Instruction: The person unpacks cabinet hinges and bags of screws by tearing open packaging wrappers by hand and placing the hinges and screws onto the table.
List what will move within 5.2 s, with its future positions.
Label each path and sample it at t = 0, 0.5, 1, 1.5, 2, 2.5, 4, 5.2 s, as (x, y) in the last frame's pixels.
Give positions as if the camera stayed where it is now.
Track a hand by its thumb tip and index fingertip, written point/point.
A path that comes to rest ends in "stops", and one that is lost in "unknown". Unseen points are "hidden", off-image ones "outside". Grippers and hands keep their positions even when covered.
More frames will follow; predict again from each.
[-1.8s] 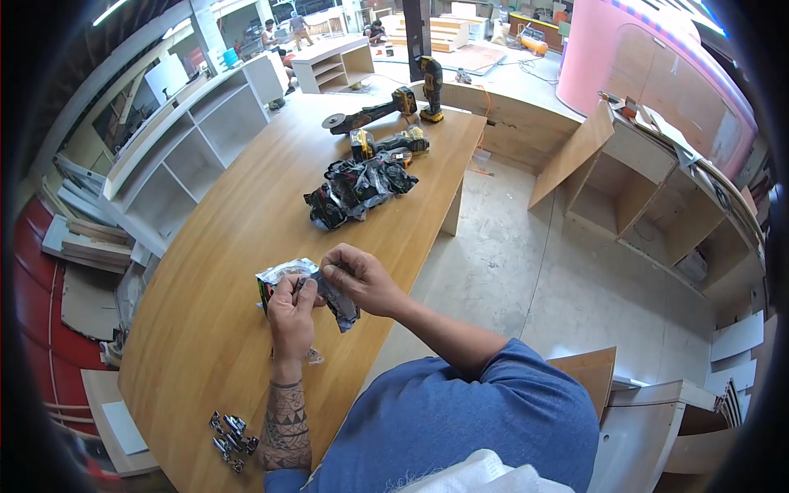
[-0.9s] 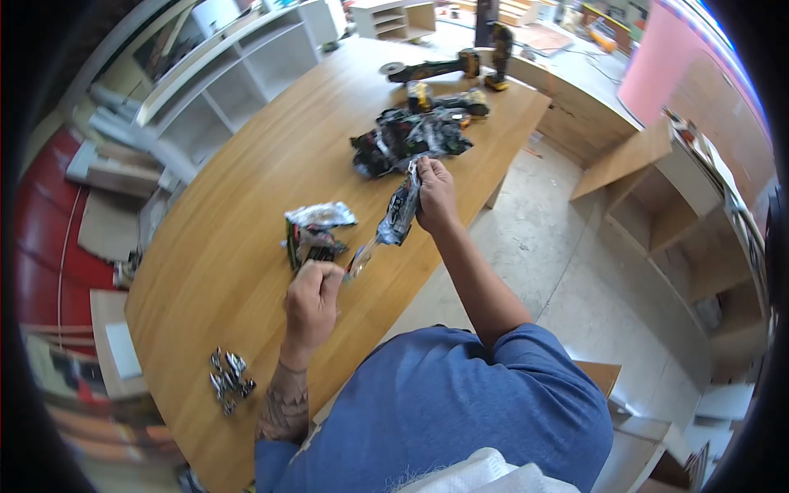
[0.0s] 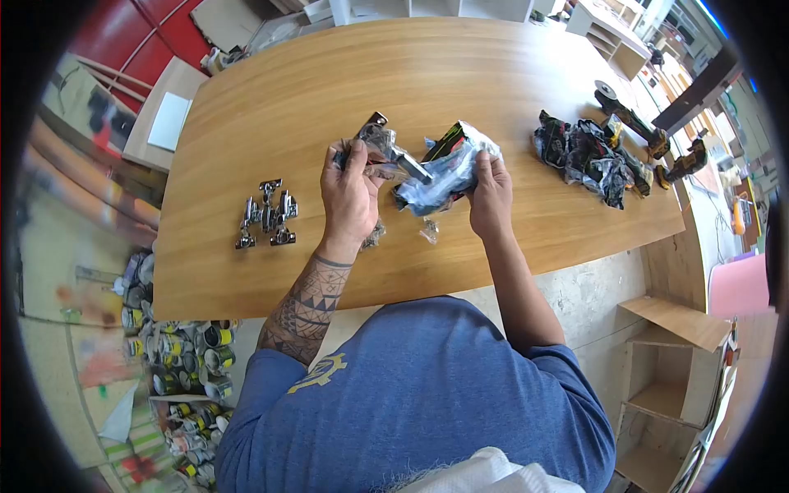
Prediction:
silver plastic hinge wrapper: (441, 182) (527, 180) (523, 209) (533, 210) stops
metal cabinet hinge: (387, 145) (337, 177) (372, 178) (464, 178) (491, 197) (502, 210) (505, 186) (505, 183)
metal hinge mounting plate: hidden (412, 166) (412, 166) (412, 166) (412, 166) (412, 163) (484, 201) (484, 199)
torn strip of wrapper: (393, 251) (326, 266) stops
small clear bag of screws: hidden hidden hidden (455, 184) (390, 232) stops
left hand: (360, 143)/(364, 144) (313, 170)/(317, 171) (356, 158)/(359, 165) (455, 158)/(451, 169) (393, 216)/(382, 221) (414, 164)/(406, 152) (474, 193)/(466, 207) (475, 191)/(461, 209)
right hand: (485, 149)/(469, 156) (545, 167)/(535, 162) (560, 200)/(574, 200) (451, 200)/(452, 185) (500, 188)/(482, 188) (515, 198)/(492, 192) (517, 183)/(503, 166) (518, 181)/(498, 166)

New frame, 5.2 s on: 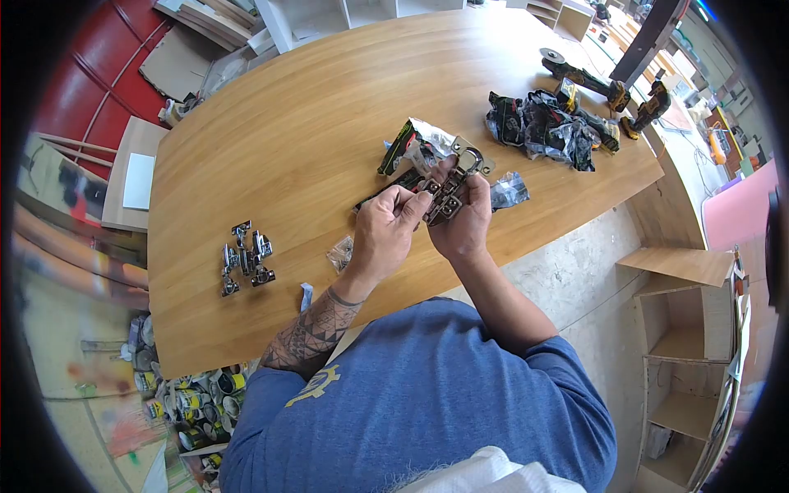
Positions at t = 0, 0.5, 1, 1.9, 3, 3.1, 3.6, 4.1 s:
silver plastic hinge wrapper: (507, 192) (507, 192) (507, 192) (507, 192) (507, 192) (507, 192) (507, 192) (473, 178)
metal cabinet hinge: (457, 177) (448, 169) (446, 165) (424, 167) (402, 180) (397, 176) (262, 225) (273, 228)
metal hinge mounting plate: (439, 198) (425, 192) (413, 185) (407, 195) (385, 208) (380, 204) (251, 233) (274, 241)
left hand: (427, 193)/(419, 213) (413, 187)/(402, 205) (412, 202)/(406, 203) (391, 207)/(398, 213) (366, 218)/(369, 234) (362, 212)/(361, 226) (249, 241)/(251, 254) (245, 240)/(245, 252)
right hand: (471, 172)/(446, 161) (462, 179)/(417, 166) (433, 182)/(409, 169) (393, 207)/(394, 199) (377, 231)/(374, 215) (375, 226)/(369, 209) (458, 206)/(489, 163) (465, 179)/(484, 134)

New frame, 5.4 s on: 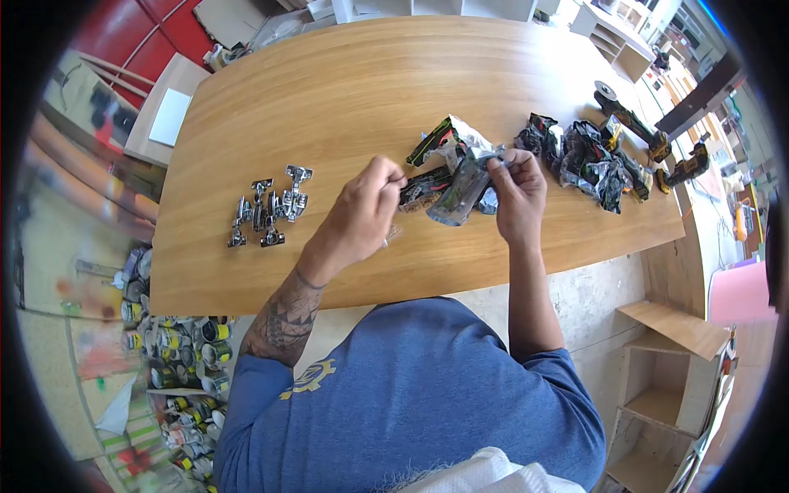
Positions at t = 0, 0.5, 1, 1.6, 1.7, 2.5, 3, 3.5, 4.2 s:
silver plastic hinge wrapper: (462, 190) (443, 203) (452, 198) (466, 225) (468, 225) (523, 212) (544, 181) (503, 167) (465, 183)
metal cabinet hinge: hidden hidden hidden hidden hidden hidden (487, 156) (451, 145) (378, 153)
left hand: (394, 184)/(395, 176) (442, 188)/(434, 183) (448, 171)/(437, 173) (436, 157)/(443, 160) (459, 181)/(467, 180) (495, 198)/(486, 191) (470, 143)/(467, 147) (432, 141)/(431, 144) (350, 137)/(354, 140)
right hand: (493, 160)/(501, 158) (467, 183)/(473, 181) (465, 196)/(467, 200) (513, 187)/(524, 188) (513, 186)/(523, 188) (522, 183)/(521, 183) (533, 177)/(531, 172) (494, 193)/(490, 191) (496, 194)/(494, 190)

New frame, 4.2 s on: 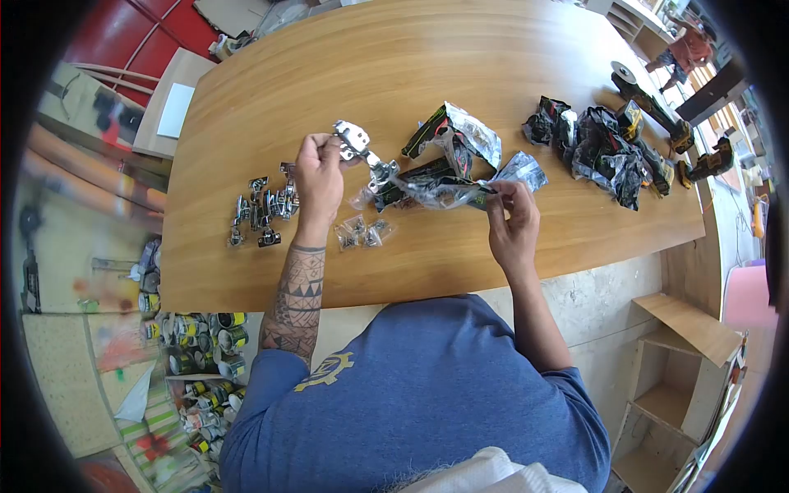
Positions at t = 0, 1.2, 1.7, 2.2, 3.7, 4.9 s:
silver plastic hinge wrapper: (446, 192) (562, 194) (507, 165) (487, 138) stops
metal cabinet hinge: (362, 152) (269, 166) (267, 183) stops
small clear bag of screws: (362, 197) (386, 204) stops
silver plastic hinge wrapper: (542, 121) (542, 121) (542, 121) (547, 121) (510, 187) (543, 200)
left hand: (333, 135)/(339, 138) (261, 152)/(262, 159) (246, 176)/(250, 176) (321, 188)/(322, 177) (515, 168)/(498, 169) (552, 169)/(539, 167)
right hand: (495, 192)/(493, 188) (562, 240)/(563, 233) (527, 185)/(546, 191) (540, 139)/(537, 131) (523, 164)/(526, 163) (591, 168)/(581, 160)

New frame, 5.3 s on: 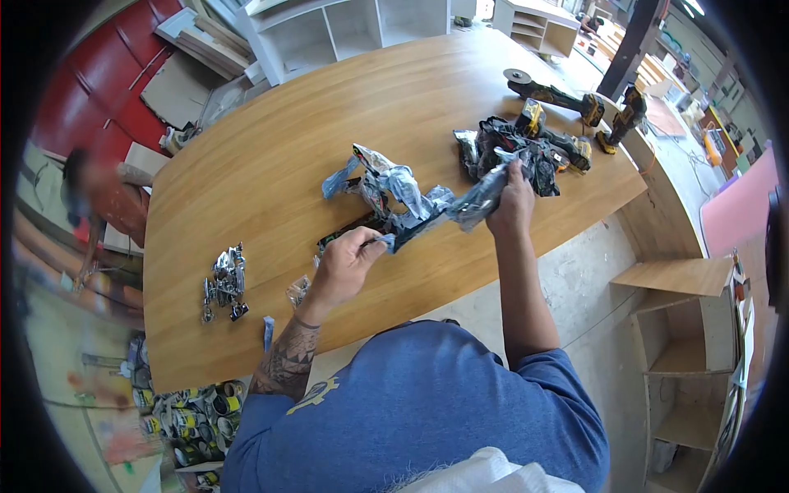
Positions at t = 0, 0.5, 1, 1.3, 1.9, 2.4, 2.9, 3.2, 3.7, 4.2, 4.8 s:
silver plastic hinge wrapper: (482, 197) (396, 209) (354, 245) (333, 263) (327, 269) (303, 288) (310, 280) (360, 254) (318, 280) stops
metal hinge mounting plate: hidden hidden (301, 211) (294, 230) hidden hidden hidden (282, 255) (283, 251) (255, 250) (311, 238)
metal cabinet hinge: hidden hidden hidden hidden hidden hidden hidden (314, 264) (306, 261) (285, 258) (347, 228)
small clear bag of screws: hidden hidden hidden hidden hidden hidden hidden hidden hidden (311, 263) (329, 291)
left hand: (387, 243)/(381, 241) (394, 208)/(391, 195) (296, 218)/(300, 225) (284, 234)/(289, 238) (337, 263)/(343, 256) (339, 264)/(342, 259) (346, 265)/(342, 264) (289, 254)/(288, 252) (286, 253)/(285, 249) (262, 252)/(260, 249) (305, 244)/(299, 222)
right hand: (517, 159)/(505, 158) (430, 163)/(407, 165) (382, 190)/(361, 196) (354, 215)/(337, 225) (344, 232)/(336, 241) (341, 233)/(322, 239) (363, 213)/(346, 219) (390, 212)/(384, 216) (345, 252)/(341, 215) (317, 280)/(312, 257) (355, 246)/(343, 232)

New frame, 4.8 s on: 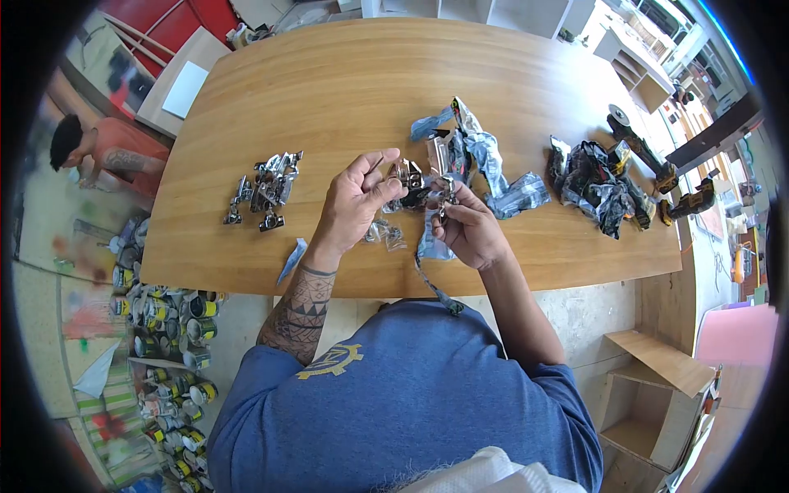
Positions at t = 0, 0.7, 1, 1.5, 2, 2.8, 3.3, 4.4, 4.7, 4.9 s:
metal hinge mounting plate: (407, 176) (437, 174) (425, 165) (438, 175) (443, 180) (448, 185) (440, 181) (431, 200) (435, 199) (439, 201)
metal cabinet hinge: (443, 182) (454, 199) (462, 197) (459, 208) (462, 207) (463, 207) (446, 199) (451, 224) stops
left hand: (401, 181)/(397, 155) (439, 188)/(438, 158) (414, 161)/(413, 152) (432, 167)/(431, 165) (439, 174)/(434, 167) (436, 178)/(438, 161) (422, 179)/(429, 175) (442, 183)/(434, 177) (444, 184)/(436, 180) (448, 185)/(439, 184)
right hand: (443, 204)/(437, 185) (461, 205)/(445, 186) (472, 212)/(452, 178) (478, 204)/(444, 189) (484, 204)/(446, 194) (482, 206)/(446, 194) (435, 212)/(433, 193) (460, 208)/(441, 208) stops

